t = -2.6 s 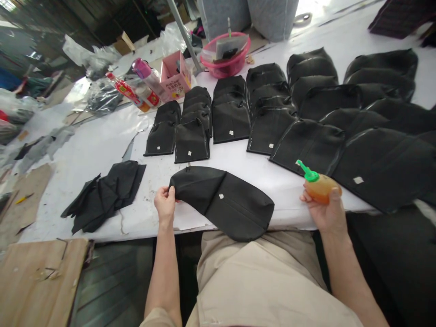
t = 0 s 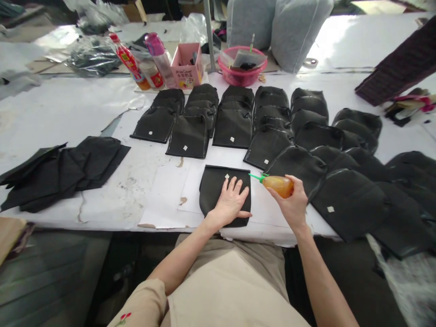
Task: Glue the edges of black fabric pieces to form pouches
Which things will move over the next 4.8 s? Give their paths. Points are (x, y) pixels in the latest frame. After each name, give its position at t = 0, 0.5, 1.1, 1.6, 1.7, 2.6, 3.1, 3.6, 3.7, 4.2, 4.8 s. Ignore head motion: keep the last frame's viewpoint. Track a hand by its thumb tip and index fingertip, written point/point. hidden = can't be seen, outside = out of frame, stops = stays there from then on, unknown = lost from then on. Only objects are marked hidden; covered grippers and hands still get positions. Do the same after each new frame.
glue squeeze bottle with green nozzle: (278, 185) (276, 184) (277, 187) (279, 195) (279, 196) (281, 214) (281, 221) (282, 228) (282, 230) (283, 239) (284, 236)
left hand: (250, 215)/(247, 188) (250, 215)/(247, 188) (250, 215)/(247, 189) (250, 215)/(245, 190) (250, 215)/(245, 190) (246, 221)/(245, 192) (239, 222)/(244, 193) (239, 217)/(244, 188) (239, 217)/(244, 188) unknown
right hand: (269, 187)/(285, 176) (267, 187)/(281, 175) (267, 189)/(282, 177) (269, 197)/(285, 184) (269, 198)/(285, 186) (271, 216)/(288, 204) (272, 224)/(289, 212) (272, 230)/(290, 218) (272, 232)/(290, 219) (274, 243)/(290, 228) (278, 239)/(291, 226)

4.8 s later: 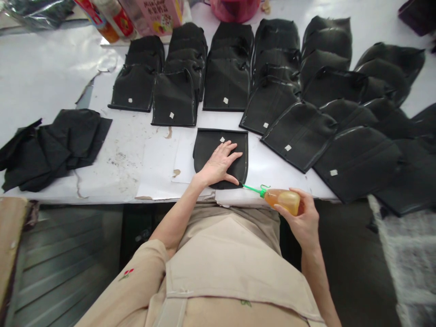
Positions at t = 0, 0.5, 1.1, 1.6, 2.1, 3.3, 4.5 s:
glue squeeze bottle with green nozzle: (281, 201) (298, 206) (286, 207) (286, 207) (282, 207) (273, 207) (259, 207)
black fabric pouch piece: (221, 158) (226, 157) (226, 157) (226, 157) (227, 156) stops
left hand: (237, 184)/(242, 155) (247, 176)/(245, 150) (248, 176)/(245, 149) (249, 175)/(245, 149) (244, 175)/(242, 154) (231, 181)/(231, 172) (230, 178)/(232, 171)
right hand: (274, 204)/(290, 191) (288, 206)/(309, 198) (272, 209)/(297, 199) (272, 208)/(297, 198) (269, 209)/(293, 199) (262, 210)/(284, 198) (247, 211)/(267, 197)

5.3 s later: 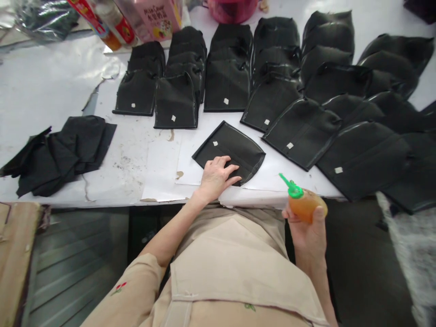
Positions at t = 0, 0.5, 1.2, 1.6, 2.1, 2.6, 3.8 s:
glue squeeze bottle with green nozzle: (306, 205) (292, 207) (279, 206) (277, 207) (272, 206) (263, 204) (232, 188)
left hand: (238, 177)/(237, 167) (244, 174)/(241, 165) (242, 174)/(241, 164) (245, 174)/(241, 164) (244, 174)/(241, 164) (230, 163)/(231, 161) (201, 161)/(201, 158)
right hand: (315, 205)/(302, 196) (281, 208)/(303, 200) (266, 208)/(290, 198) (265, 208)/(290, 199) (260, 209)/(284, 198) (252, 207)/(274, 195) (226, 194)/(238, 176)

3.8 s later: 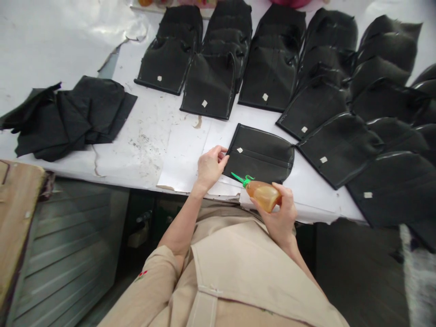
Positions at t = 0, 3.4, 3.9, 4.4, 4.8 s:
glue squeeze bottle with green nozzle: (262, 194) hidden hidden (336, 185) (337, 188)
black fabric pouch piece: (260, 155) (157, 88) stops
black fabric pouch piece: (97, 104) (86, 97) (87, 101) (101, 80) (260, 186)
left hand: (227, 157)/(228, 153) (122, 113)/(120, 110) (81, 102)/(88, 101) (83, 117)/(77, 117) (224, 173)/(231, 179)

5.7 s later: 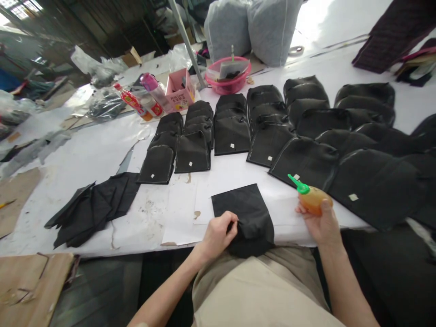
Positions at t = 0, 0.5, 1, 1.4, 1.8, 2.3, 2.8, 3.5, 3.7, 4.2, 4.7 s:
glue squeeze bottle with green nozzle: (313, 200) (315, 199) (315, 199) (315, 199) (314, 200) (314, 200) (314, 200) (291, 184) (287, 181) (281, 177) (281, 176)
black fabric pouch piece: (245, 218) (241, 209) (241, 206) (241, 206) (241, 205) (245, 213) (237, 208) (236, 198) stops
left hand: (235, 222)/(239, 222) (225, 170)/(228, 170) (242, 196)/(242, 194) (240, 190)/(240, 192) (240, 189)/(241, 190) (237, 189)/(239, 193) (246, 178)/(242, 177) (249, 186)/(248, 176) stops
right hand: (324, 200)/(309, 193) (326, 199)/(308, 193) (326, 199)/(308, 192) (326, 199)/(309, 193) (326, 199)/(309, 192) (326, 198)/(309, 191) (325, 199)/(309, 193) (283, 187)/(299, 175) (277, 184)/(293, 171) (271, 180)/(285, 166) (269, 180)/(283, 165)

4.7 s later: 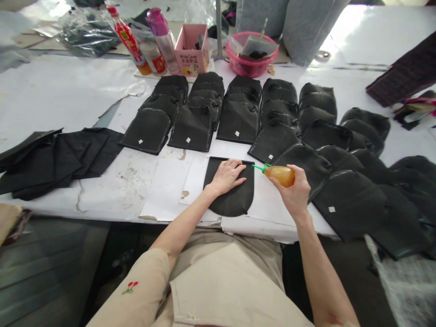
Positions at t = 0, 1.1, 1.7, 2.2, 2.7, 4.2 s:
glue squeeze bottle with green nozzle: (281, 176) (284, 199) (285, 213) (283, 217) (282, 223) (277, 235)
left hand: (244, 178)/(246, 167) (244, 178)/(245, 167) (243, 178)/(245, 167) (243, 212)/(245, 201) (242, 211)/(242, 202) (237, 210)/(242, 203)
right hand: (269, 177)/(285, 166) (273, 200)/(290, 189) (274, 214)/(292, 203) (273, 218)/(291, 207) (272, 225)/(291, 214) (268, 238)/(285, 225)

